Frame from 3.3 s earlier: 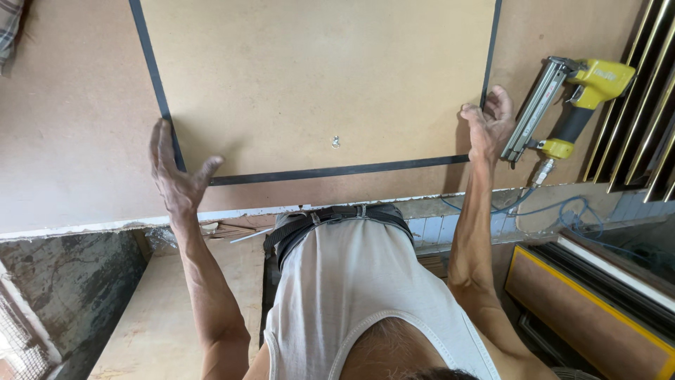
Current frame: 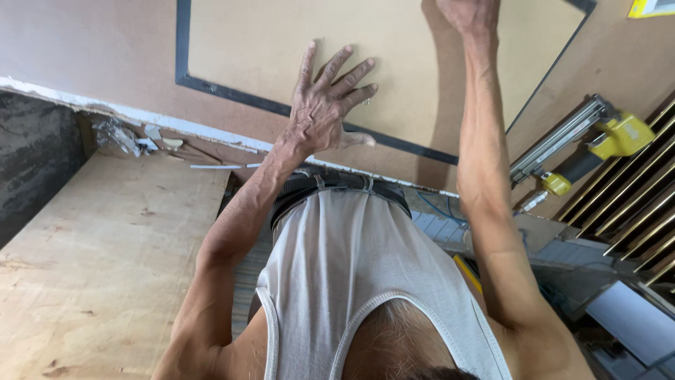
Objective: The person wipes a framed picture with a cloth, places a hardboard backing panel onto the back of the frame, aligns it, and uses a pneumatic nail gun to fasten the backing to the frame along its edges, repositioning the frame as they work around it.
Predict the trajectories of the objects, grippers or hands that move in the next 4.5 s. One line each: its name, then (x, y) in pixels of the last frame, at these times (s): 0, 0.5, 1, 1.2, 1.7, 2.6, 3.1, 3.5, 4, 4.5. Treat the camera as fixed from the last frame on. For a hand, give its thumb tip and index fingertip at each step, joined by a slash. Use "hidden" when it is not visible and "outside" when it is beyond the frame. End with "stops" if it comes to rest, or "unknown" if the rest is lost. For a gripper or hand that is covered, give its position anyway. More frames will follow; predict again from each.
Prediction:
black picture frame with hardboard backing: (374, 58) (369, 40) (364, 37) (363, 36) (358, 38) (333, 37) (336, 32) (359, 66) (358, 86) (367, 56)
yellow pneumatic nail gun: (591, 148) (591, 148) (592, 150) (590, 154) (622, 139) outside (515, 15) (460, 173) (398, 193) (404, 182)

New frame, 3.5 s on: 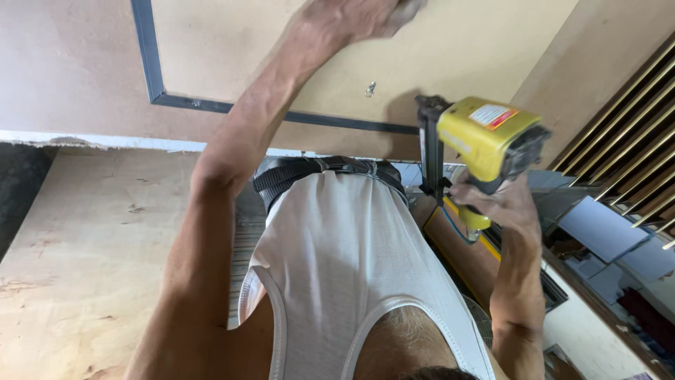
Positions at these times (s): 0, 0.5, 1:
black picture frame with hardboard backing: (353, 37) (355, 61) (362, 24)
yellow pneumatic nail gun: (477, 153) (406, 171) (414, 162)
right hand: (454, 193)/(463, 166) (397, 204)/(399, 194) (400, 193)/(405, 187)

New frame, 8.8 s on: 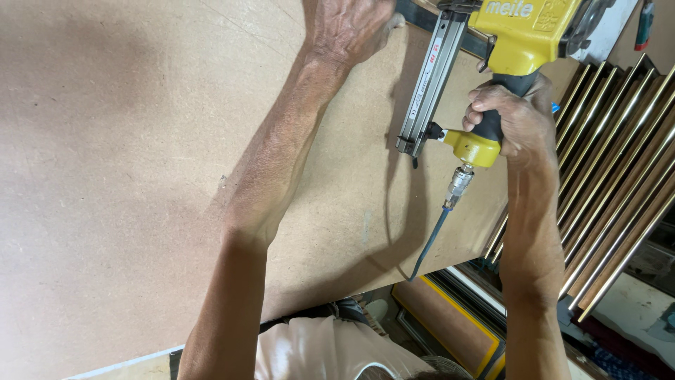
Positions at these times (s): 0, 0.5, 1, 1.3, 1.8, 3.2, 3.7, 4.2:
black picture frame with hardboard backing: hidden hidden outside outside outside (338, 113) (338, 113) (334, 127)
yellow pneumatic nail gun: (496, 63) (465, 171) (463, 226) stops
stack of hardboard panels: hidden (553, 35) (553, 35) (531, 7) hidden hidden hidden hidden
right hand: (475, 97)/(490, 68) (458, 192)/(448, 165) (474, 105)/(466, 76) outside outside unknown

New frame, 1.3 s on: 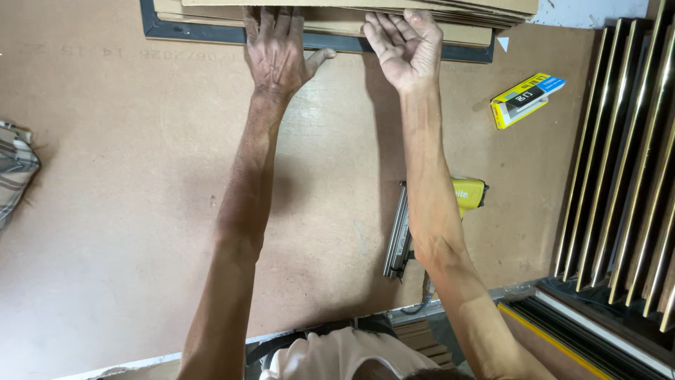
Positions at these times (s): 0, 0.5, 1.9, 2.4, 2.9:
black picture frame with hardboard backing: (322, 38) (321, 17) (331, 144) (331, 144) (330, 157)
left hand: (349, 49)/outside (331, 31)/outside unknown
right hand: (409, 4)/outside outside unknown

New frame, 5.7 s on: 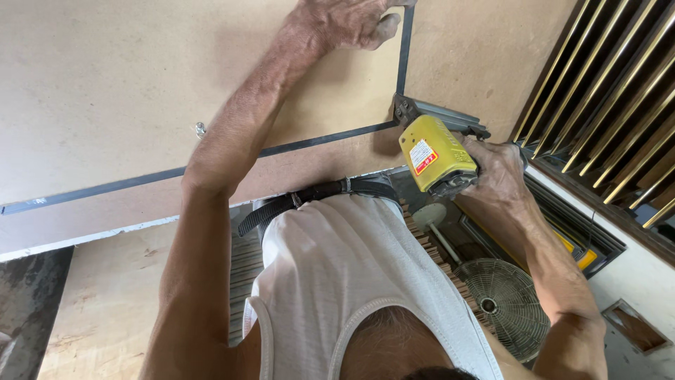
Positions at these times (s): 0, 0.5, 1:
yellow pneumatic nail gun: (441, 150) (440, 151) (467, 89)
right hand: (450, 172)/(455, 142) (449, 174)/(451, 138) (477, 120)/(485, 86)

